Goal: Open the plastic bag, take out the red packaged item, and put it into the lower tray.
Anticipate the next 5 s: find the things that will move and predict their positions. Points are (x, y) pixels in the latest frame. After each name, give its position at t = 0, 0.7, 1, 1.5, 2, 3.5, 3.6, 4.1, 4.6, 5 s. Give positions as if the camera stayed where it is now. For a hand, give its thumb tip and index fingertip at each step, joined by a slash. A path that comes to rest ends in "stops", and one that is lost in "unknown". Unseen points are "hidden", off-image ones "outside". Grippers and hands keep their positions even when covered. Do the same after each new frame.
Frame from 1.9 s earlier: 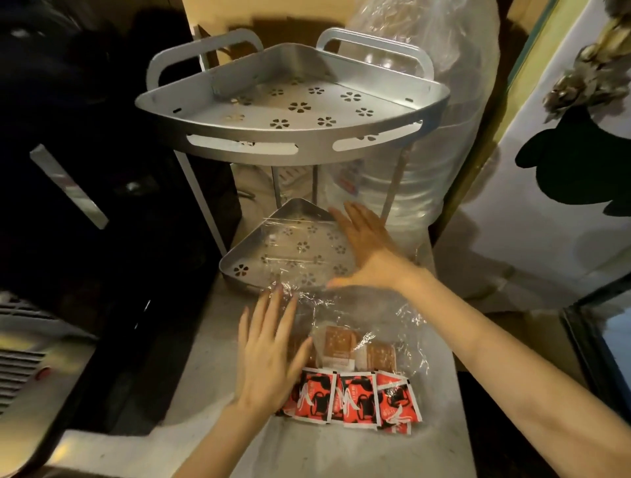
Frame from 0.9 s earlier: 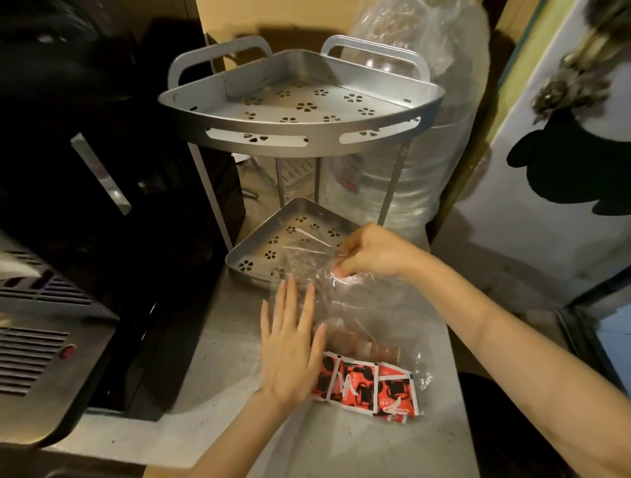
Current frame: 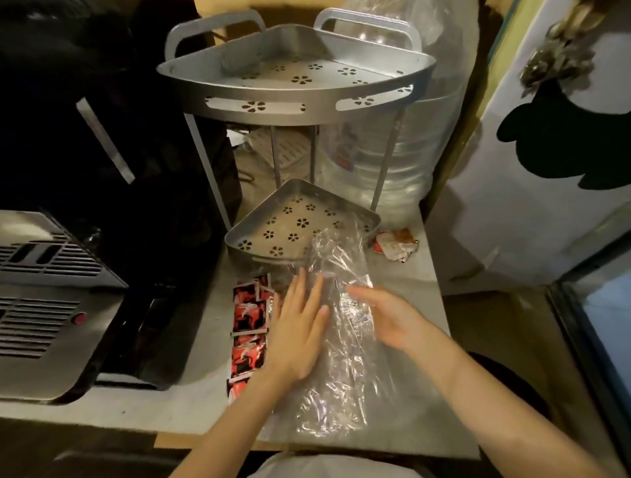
clear plastic zip bag: (327, 350) (350, 360) (347, 359) (346, 357) (346, 357) (338, 354) (337, 355) (338, 356) (336, 344) (335, 338)
bunch of red sachets: (250, 335) (250, 335) (250, 335) (250, 335) (250, 335) (250, 335) (250, 335) (250, 335) (257, 358) (257, 350)
bunch of brown snack packets: (355, 310) (355, 310) (355, 310) (355, 310) (355, 310) (355, 310) (355, 310) (355, 310) (293, 347) (294, 342)
left hand: (325, 307)/(319, 270) (348, 331)/(340, 296) (351, 328)/(340, 293) (347, 296)/(337, 264) (350, 300)/(336, 268) (326, 294)/(315, 265) (326, 296)/(314, 266) (328, 298)/(316, 266) (316, 286)/(307, 257) (287, 294)/(289, 262)
right hand: (341, 291)/(336, 287) (386, 327)/(405, 313) (378, 290)/(378, 263) (350, 288)/(358, 260) (354, 292)/(359, 267) (352, 277)/(346, 273) (352, 278)/(347, 275) (345, 281)/(346, 278) (351, 259)/(347, 253) (348, 259)/(341, 246)

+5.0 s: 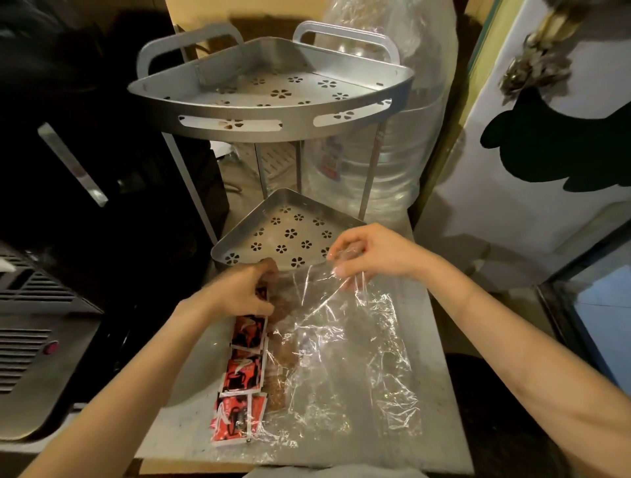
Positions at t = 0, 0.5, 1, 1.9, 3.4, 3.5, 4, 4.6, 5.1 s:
clear plastic zip bag: (323, 355) (328, 334) (335, 340) (338, 357) (345, 366) (346, 367) (345, 363) (338, 357) (353, 363)
bunch of red sachets: (244, 370) (246, 347) (263, 281) (289, 351) stops
bunch of brown snack packets: (281, 360) (282, 346) (277, 370) hidden hidden hidden hidden hidden hidden
left hand: (275, 309)/(277, 276) (245, 286)/(246, 282) (246, 259)/(245, 255) (294, 452)/(301, 392) (350, 300)/(337, 273) (349, 300)/(339, 272) (349, 300)/(350, 280) (373, 366)/(377, 327) (368, 381)/(369, 339)
right hand: (334, 273)/(327, 260) (332, 240)/(321, 218) (370, 245)/(365, 230) (377, 441)/(368, 412) (360, 288)/(359, 285) (364, 290)/(365, 289) (410, 291)/(406, 285) (416, 303)/(412, 300) (411, 361)/(407, 362)

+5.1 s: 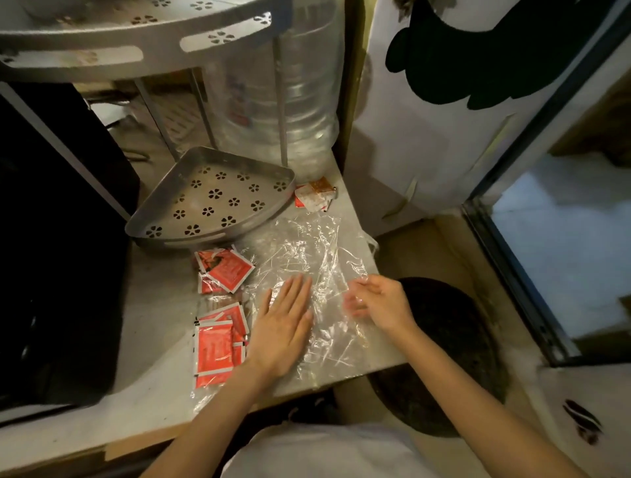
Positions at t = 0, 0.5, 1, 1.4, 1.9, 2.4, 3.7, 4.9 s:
clear plastic zip bag: (296, 301) (302, 299) (309, 302) (309, 303) (315, 304) (318, 303) (294, 319) (284, 298)
bunch of red sachets: (221, 317) (221, 317) (221, 317) (221, 317) (221, 317) (221, 317) (212, 291) (229, 213)
left hand: (310, 311)/(308, 276) (307, 312)/(301, 276) (319, 318)/(312, 278) (302, 299)/(299, 269) (250, 312)/(230, 277) (246, 311)/(231, 276) (220, 334)/(209, 326) (221, 231)/(217, 230)
right hand: (349, 285)/(346, 287) (394, 269)/(391, 266) (396, 265)/(392, 255) (333, 235)/(325, 201) (361, 227)/(359, 229) (377, 241)/(355, 230) (247, 270)/(235, 246) (270, 209)/(262, 202)

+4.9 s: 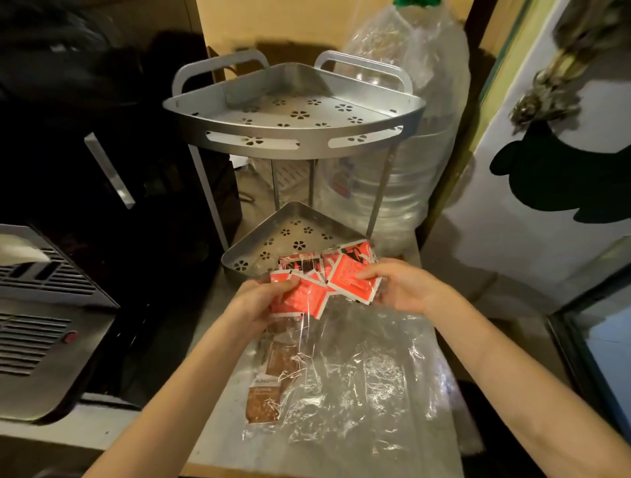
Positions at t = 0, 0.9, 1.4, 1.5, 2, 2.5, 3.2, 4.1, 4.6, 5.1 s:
clear plastic bag: hidden (313, 186) (312, 236) (312, 239) (305, 228) (304, 215) (301, 228) (302, 209) (306, 212) (304, 228)
bunch of red sachets: (323, 281) (326, 169) (319, 234) (319, 239) (305, 237) (304, 232) (303, 254) (298, 237) (299, 249) (299, 254)
left hand: (301, 286)/(297, 283) (301, 185)/(305, 142) (295, 243)/(296, 208) (292, 249)/(293, 217) (283, 221)/(285, 214) (268, 198)/(276, 195) (268, 240)/(267, 226) (249, 214)/(244, 204) (246, 213)/(244, 197) (254, 236)/(249, 230)
right hand: (352, 279)/(345, 271) (366, 214)/(352, 174) (339, 247)/(329, 224) (337, 252)/(328, 229) (335, 235)/(333, 216) (368, 189)/(356, 184) (350, 219)/(350, 209) (363, 212)/(359, 207) (375, 200)/(373, 195) (354, 237)/(354, 226)

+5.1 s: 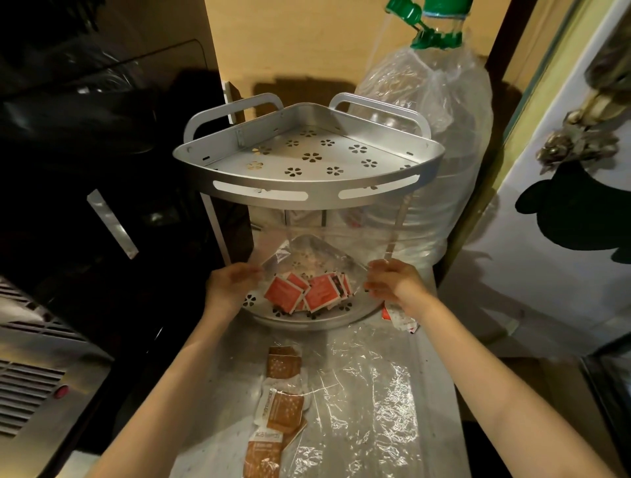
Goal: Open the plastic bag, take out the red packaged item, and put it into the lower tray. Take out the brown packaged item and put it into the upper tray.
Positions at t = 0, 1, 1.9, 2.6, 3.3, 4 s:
clear plastic bag: (314, 266) (353, 312) (315, 386) (321, 371) (236, 425) (273, 426)
left hand: (262, 274)/(258, 266) (247, 261)/(252, 261) (220, 335)/(234, 324) (237, 373)/(231, 338) (260, 393)/(247, 355) (258, 384)/(246, 355)
right hand: (367, 277)/(367, 265) (436, 266)/(455, 276) (412, 306)/(397, 301) (337, 302)/(320, 293) (244, 329)/(236, 296) (320, 380)/(313, 350)

